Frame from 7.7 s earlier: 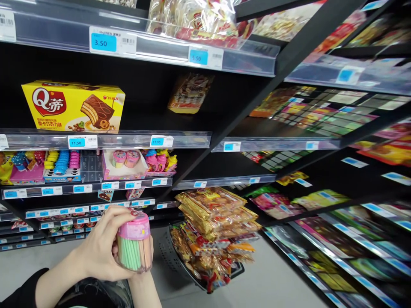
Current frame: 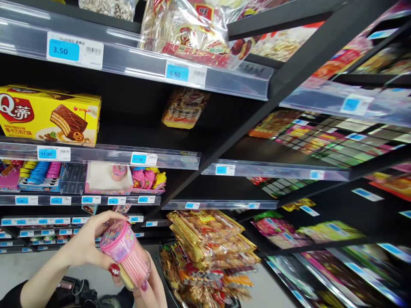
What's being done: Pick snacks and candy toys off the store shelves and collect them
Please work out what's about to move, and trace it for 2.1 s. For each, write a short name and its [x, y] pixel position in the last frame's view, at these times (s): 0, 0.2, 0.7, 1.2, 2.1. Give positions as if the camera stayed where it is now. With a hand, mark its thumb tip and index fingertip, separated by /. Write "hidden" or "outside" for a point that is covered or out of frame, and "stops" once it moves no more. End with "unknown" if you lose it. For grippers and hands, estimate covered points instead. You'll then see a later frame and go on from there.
clear jar of candy sticks with pink lid: [127, 254] [127, 254] [127, 256] [131, 257] [144, 267]
left hand: [118, 271]/[126, 220] [118, 273]/[126, 220] [119, 277]/[127, 223] [123, 268]/[127, 214] [150, 286]/[146, 249]
right hand: [143, 280]/[131, 246] [143, 278]/[130, 247] [141, 281]/[131, 254] [139, 285]/[134, 255] [161, 269]/[159, 253]

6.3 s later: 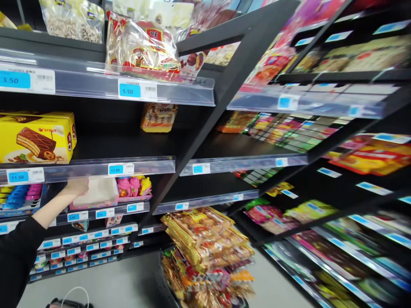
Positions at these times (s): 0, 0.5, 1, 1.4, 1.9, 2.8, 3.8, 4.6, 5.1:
pink baby-bottle toy with candy balls: hidden hidden hidden hidden [140, 183] [110, 252] [116, 286] [101, 284] [103, 282]
left hand: [92, 184]/[88, 185] [89, 186]/[87, 179] [74, 246]/[74, 255] [85, 266]/[90, 273] [92, 271]/[95, 280] [91, 252]/[116, 276] [98, 264]/outside [94, 244]/[91, 295] [95, 245]/[101, 280]

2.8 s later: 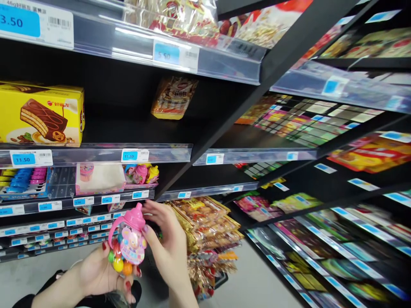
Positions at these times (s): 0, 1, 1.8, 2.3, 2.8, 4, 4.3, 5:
pink baby-bottle toy with candy balls: [128, 242] [136, 276] [118, 272] [120, 270] [131, 274] [98, 267] [103, 265] [121, 257]
pink baby-bottle toy with candy balls: hidden hidden hidden hidden hidden [140, 174] [146, 174] [155, 271]
left hand: [106, 241]/[134, 265] [114, 252]/[139, 303] [106, 231]/[107, 281] [107, 232]/[115, 266] [118, 249]/[119, 285] [100, 296]/[107, 273] [104, 293]/[112, 266] [115, 254]/[131, 259]
right hand: [145, 224]/[146, 205] [163, 232]/[161, 243] [171, 292]/[160, 294] [174, 290]/[163, 291] [166, 297]/[157, 284] [142, 168]/[144, 170] [154, 170]/[151, 172] [169, 240]/[161, 236]

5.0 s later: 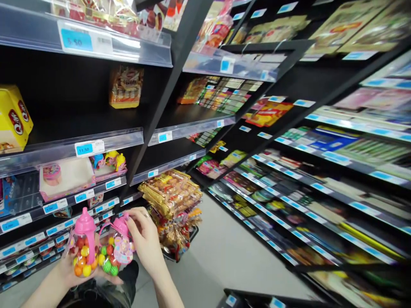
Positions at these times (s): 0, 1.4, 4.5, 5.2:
pink baby-bottle toy with candy balls: [84, 246] hidden [209, 250] [220, 252]
pink baby-bottle toy with candy balls: [118, 247] [138, 257] [198, 217] [198, 217]
right hand: [129, 217]/[124, 215] [153, 284]/[149, 262] [220, 228]/[212, 223] [231, 257]/[224, 248]

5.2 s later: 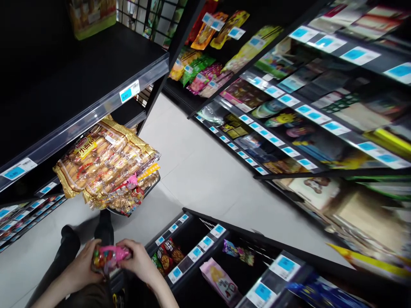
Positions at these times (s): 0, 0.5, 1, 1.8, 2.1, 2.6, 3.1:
pink baby-bottle toy with candy balls: [110, 257] [136, 196] [136, 205] [115, 141] [144, 145] [157, 164] [159, 130]
gold-edged bag of small bread rolls: [95, 157] [95, 157] [95, 157] [95, 157] [97, 159] [97, 159] [109, 163]
left hand: [98, 278]/[103, 245] [73, 257]/[75, 247] [82, 255]/[85, 244] [74, 245]/[75, 234] [85, 188]/[78, 169] [84, 179]/[88, 166] [89, 191]/[99, 184]
right hand: [119, 264]/[117, 249] [140, 194]/[139, 196] [142, 206]/[140, 213] [121, 143]/[127, 144] [149, 151]/[151, 154] [164, 170]/[165, 174] [165, 135]/[161, 136]

